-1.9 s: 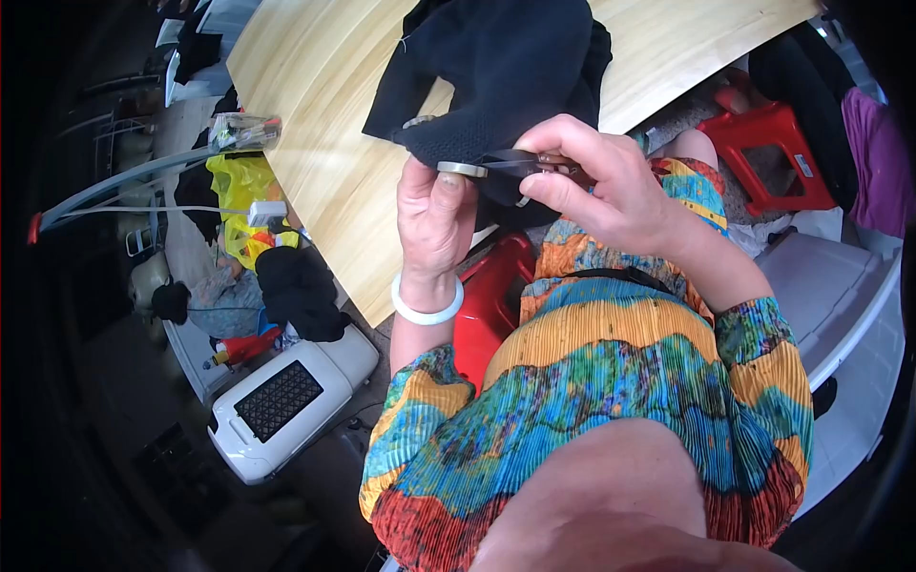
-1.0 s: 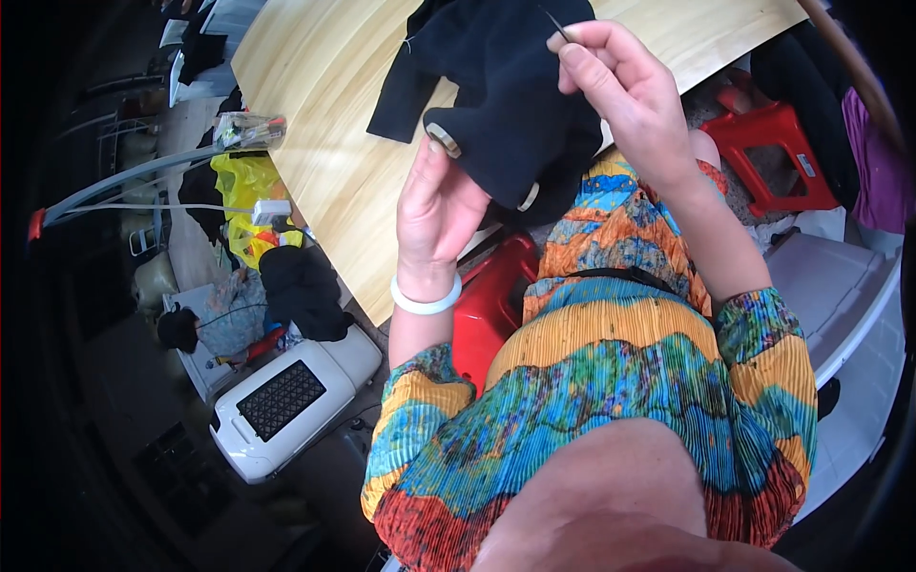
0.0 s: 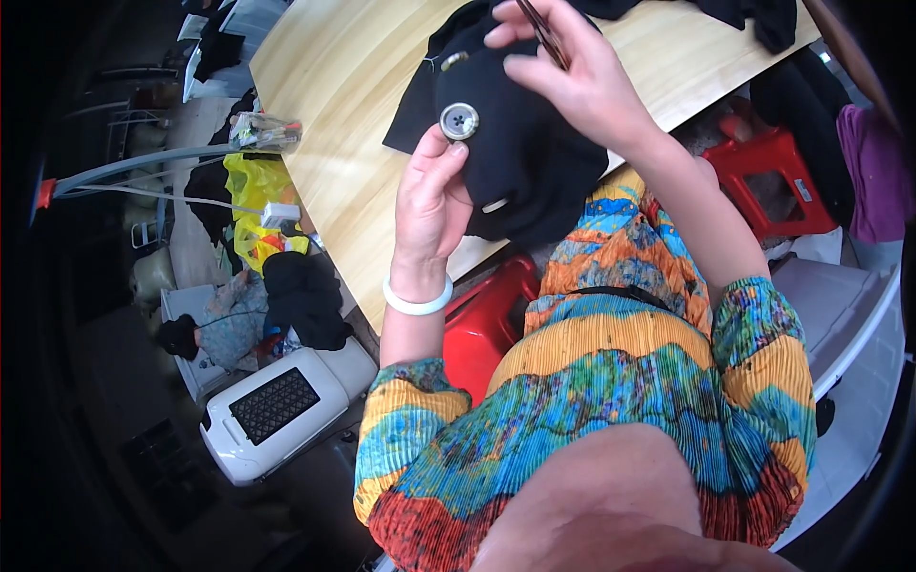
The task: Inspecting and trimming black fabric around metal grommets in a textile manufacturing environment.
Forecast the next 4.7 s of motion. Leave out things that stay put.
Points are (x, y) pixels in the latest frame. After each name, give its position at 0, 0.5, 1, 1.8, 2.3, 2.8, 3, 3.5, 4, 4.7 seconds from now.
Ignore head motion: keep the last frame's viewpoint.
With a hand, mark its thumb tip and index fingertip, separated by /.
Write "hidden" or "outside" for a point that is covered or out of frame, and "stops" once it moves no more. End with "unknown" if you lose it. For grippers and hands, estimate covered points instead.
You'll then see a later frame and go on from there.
black buttoned cardigan: (508, 122) (516, 119) (508, 120) (515, 113) (520, 108) (519, 107) (519, 107) (521, 106) (511, 113) (513, 120)
thread snips: (544, 34) (508, 120) (556, 116) (531, 166) (527, 162) (530, 155) (529, 158) (524, 159) (546, 123) (564, 116)
right hand: (511, 54)/(504, 8) (495, 124)/(485, 104) (557, 147)/(554, 113) (524, 181)/(530, 169) (518, 176)/(526, 167) (520, 170)/(532, 159) (520, 172)/(529, 160) (518, 173)/(526, 158) (529, 151)/(531, 99) (533, 139)/(517, 89)

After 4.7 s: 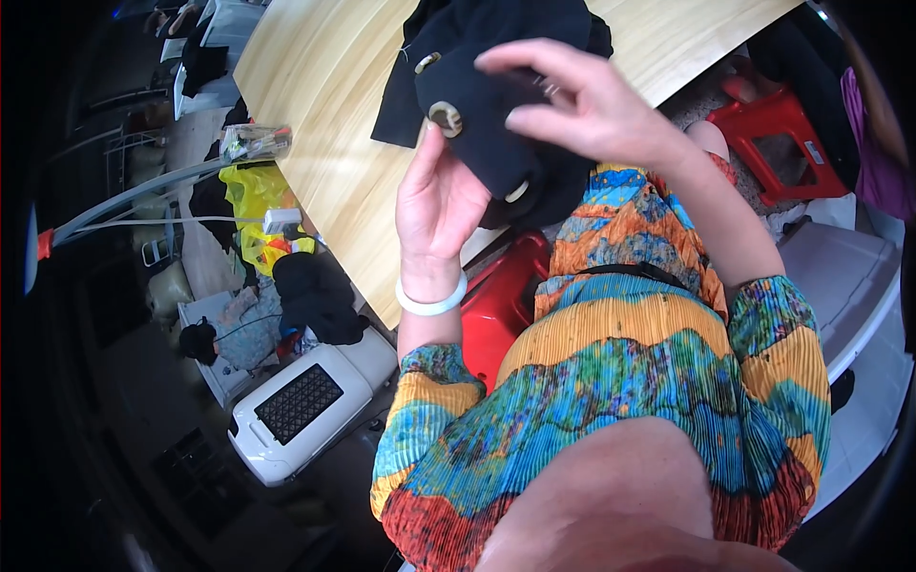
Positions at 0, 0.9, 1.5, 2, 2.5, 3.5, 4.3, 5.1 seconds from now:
black buttoned cardigan: (498, 100) (508, 104) (515, 67) (512, 97) (508, 87) (509, 85) (519, 101) (501, 95)
thread snips: (551, 90) (547, 21) (524, 109) (583, 47) (543, 151) (536, 149) (586, 18) (539, 90)
left hand: (426, 124)/(461, 90) (445, 116)/(463, 88) (471, 102)/(485, 118) (461, 143)/(473, 115) (454, 168)/(464, 128) (469, 163)/(476, 132) (417, 100)/(446, 77) (460, 127)/(467, 112)
right hand: (519, 119)/(496, 66) (499, 44)/(499, 12) (518, 114)/(509, 94) (536, 50)/(540, 16) (540, 168)/(543, 144) (534, 165)/(539, 145) (537, 44)/(535, 19) (514, 118)/(504, 72)

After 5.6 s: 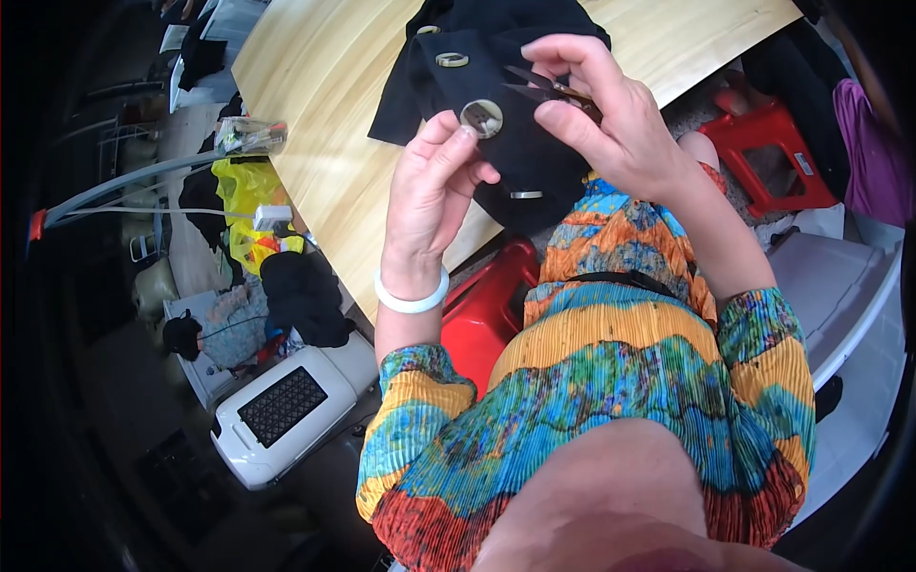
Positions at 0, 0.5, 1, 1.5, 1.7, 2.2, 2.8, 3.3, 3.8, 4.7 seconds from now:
black buttoned cardigan: (508, 109) (507, 98) (507, 97) (514, 87) (513, 81) (511, 105) (511, 101) (509, 96) stops
thread snips: (555, 92) (535, 118) (541, 109) (540, 136) (532, 131) (566, 96) (579, 93) (532, 133) (571, 136) hidden
left hand: (465, 130)/(474, 120) (467, 124)/(473, 120) (468, 125)/(472, 124) (471, 114)/(476, 123) (483, 115)/(488, 126) (472, 138)/(487, 119) (463, 138)/(466, 108) (483, 134)/(486, 104) (457, 137)/(450, 94) (451, 142)/(453, 110)
right hand: (541, 106)/(538, 63) (548, 130)/(548, 104) (543, 124)/(540, 100) (520, 156)/(535, 124) (519, 142)/(538, 121) (548, 107)/(545, 84) (565, 99)/(566, 84) (556, 118)/(542, 107) (563, 155)/(567, 126) unknown

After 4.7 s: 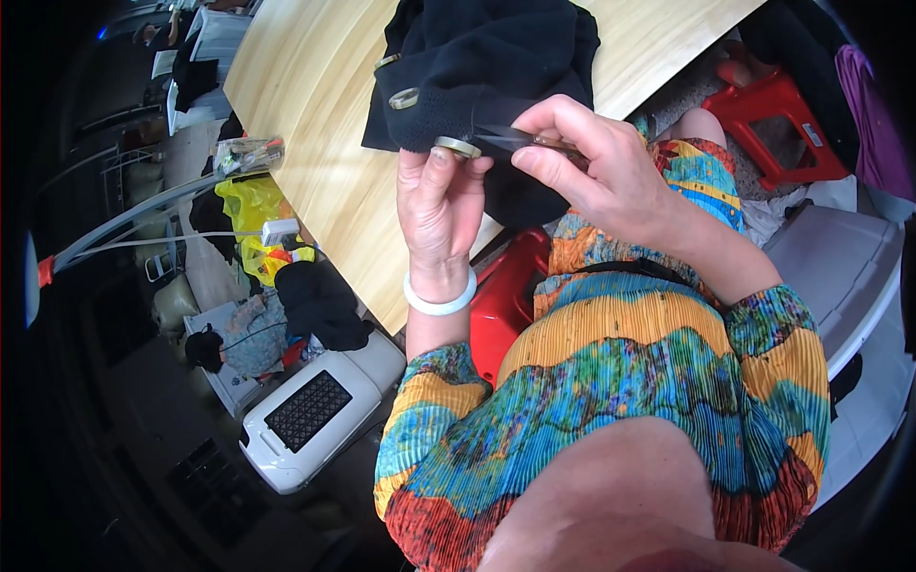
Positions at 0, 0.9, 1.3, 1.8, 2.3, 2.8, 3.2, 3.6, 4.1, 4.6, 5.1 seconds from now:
black buttoned cardigan: (490, 93) (486, 92) (474, 78) (451, 57) (473, 71) (474, 87) (474, 88) (477, 88) (474, 74) (468, 89) (485, 93)
thread snips: hidden (536, 82) (526, 42) (521, 56) (509, 64) (548, 114) (523, 132) (499, 130) (506, 43) outside outside
left hand: (430, 153)/(428, 119) (425, 119)/(441, 93) (430, 84)/(436, 78) (422, 64)/(438, 71) (446, 124)/(426, 81) (432, 153)/(406, 121) (444, 152)/(426, 124) (454, 159)/(437, 131) (389, 103)/(374, 76) outside (387, 55)/(419, 50)

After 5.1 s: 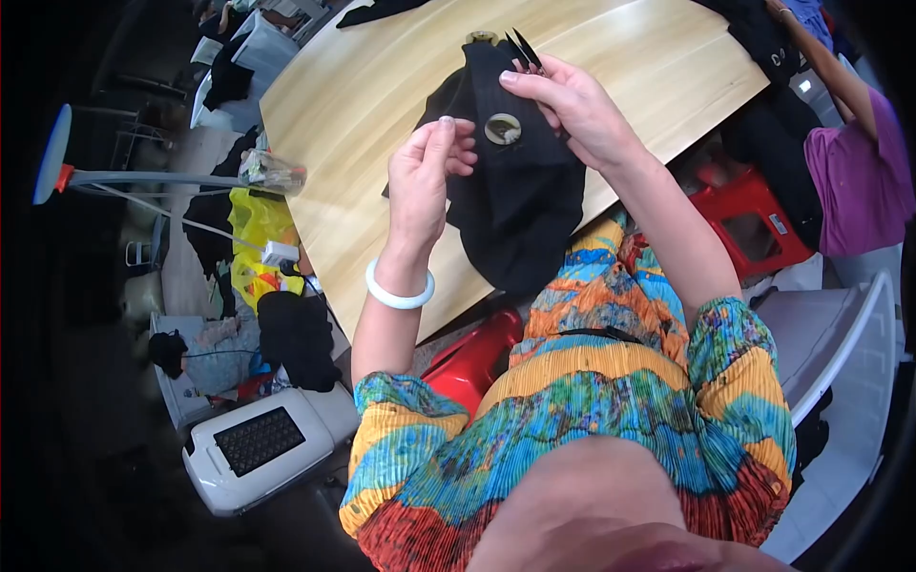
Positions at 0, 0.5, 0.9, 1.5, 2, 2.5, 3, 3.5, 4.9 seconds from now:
black buttoned cardigan: (512, 164) (514, 183) (509, 156) (515, 168) (518, 159) (517, 158) (513, 159) (513, 167) (474, 159)
thread snips: (527, 57) (505, 93) (534, 162) (534, 144) (551, 206) (548, 201) (571, 177) (518, 165) (491, 176)
left hand: (446, 119)/(467, 122) (493, 149)/(490, 166) (478, 144)/(491, 152) (475, 175)/(492, 170) (464, 185)/(484, 166) (479, 198)/(491, 172) (485, 199)/(498, 176) (478, 163)/(477, 153) (468, 175)/(475, 176)
right hand: (507, 77)/(521, 88) (492, 113)/(493, 105) (512, 172)/(530, 151) (534, 145)/(539, 136) (557, 216)/(554, 194) (543, 218)/(546, 199) (544, 201)/(544, 158) (507, 180)/(506, 171) (476, 182)/(477, 183)

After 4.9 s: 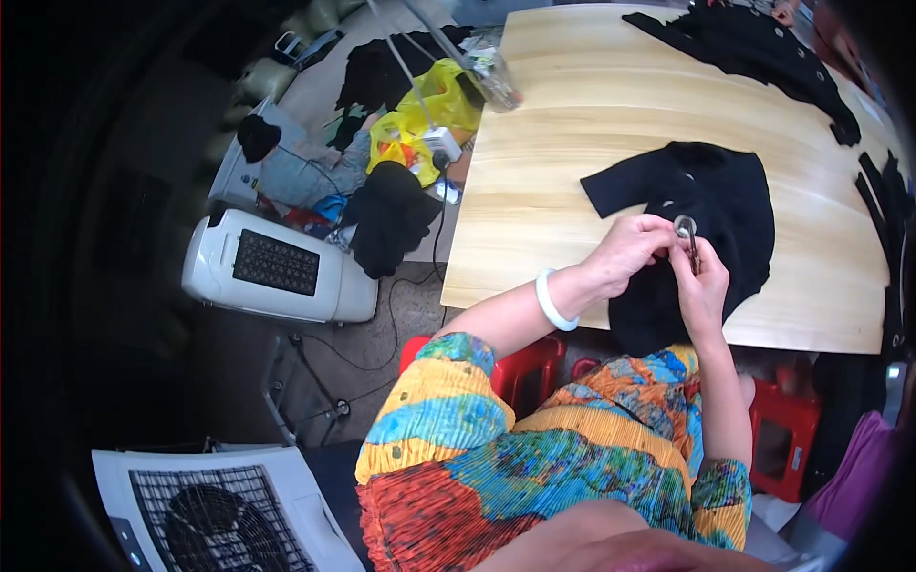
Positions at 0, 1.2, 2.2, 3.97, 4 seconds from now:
black buttoned cardigan: (694, 229) (720, 248) (715, 251) (695, 268) (698, 268)
thread snips: (693, 252) (712, 242) (711, 248) (740, 262) (738, 273)
left hand: (682, 236)/(684, 241) (691, 208)/(694, 207) (696, 208)/(697, 210) (674, 255)/(677, 257) (675, 252)/(678, 256)
right hand: (680, 246)/(679, 247) (714, 245)/(699, 246) (712, 236)/(699, 243) (719, 264)/(731, 235) (715, 273)/(730, 240)

